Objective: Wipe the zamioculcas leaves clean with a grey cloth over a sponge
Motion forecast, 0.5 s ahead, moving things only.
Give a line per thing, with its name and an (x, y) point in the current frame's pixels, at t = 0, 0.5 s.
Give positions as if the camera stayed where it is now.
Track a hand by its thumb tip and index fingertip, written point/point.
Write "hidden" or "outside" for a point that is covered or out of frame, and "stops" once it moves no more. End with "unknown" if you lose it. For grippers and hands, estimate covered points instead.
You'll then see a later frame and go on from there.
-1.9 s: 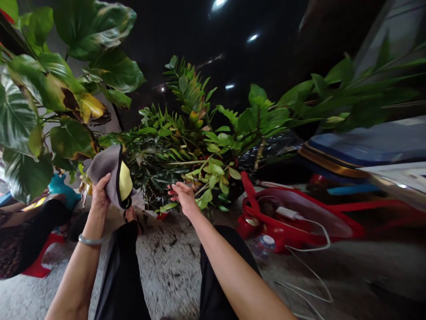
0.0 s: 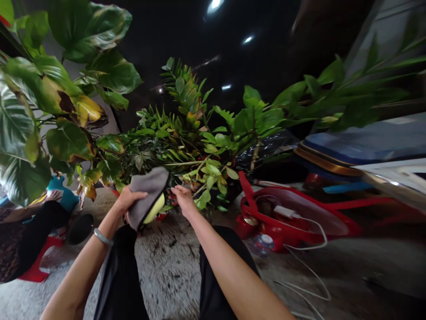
grey and yellow cleaning cloth: (148, 197) (140, 189)

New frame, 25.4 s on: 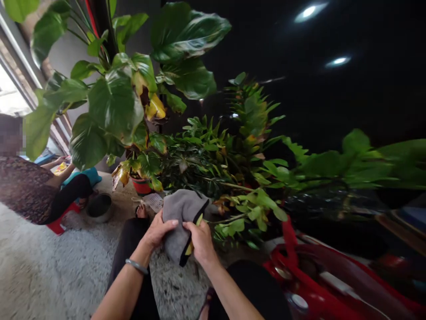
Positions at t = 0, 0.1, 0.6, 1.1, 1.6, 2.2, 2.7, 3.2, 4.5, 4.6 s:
grey and yellow cleaning cloth: (183, 222) (182, 227) (171, 200) (177, 207) (175, 219) (168, 223) (171, 211) (175, 197) (191, 201) (189, 208)
left hand: (180, 225)/(178, 210) (183, 226)/(182, 216) (172, 199)/(166, 189) (176, 208)/(174, 198) (172, 216)/(174, 208) (166, 215)/(167, 205) (170, 209)/(170, 203) (173, 198)/(169, 194) (193, 196)/(188, 193) (191, 200)/(188, 197)
right hand: (183, 221)/(181, 218) (183, 217)/(181, 215) (201, 190)/(203, 193) (195, 197)/(197, 200) (196, 200)/(199, 203) (195, 200)/(200, 203) (193, 200)/(199, 203) (195, 201)/(200, 205) (197, 204)/(202, 208) (197, 206)/(203, 209)

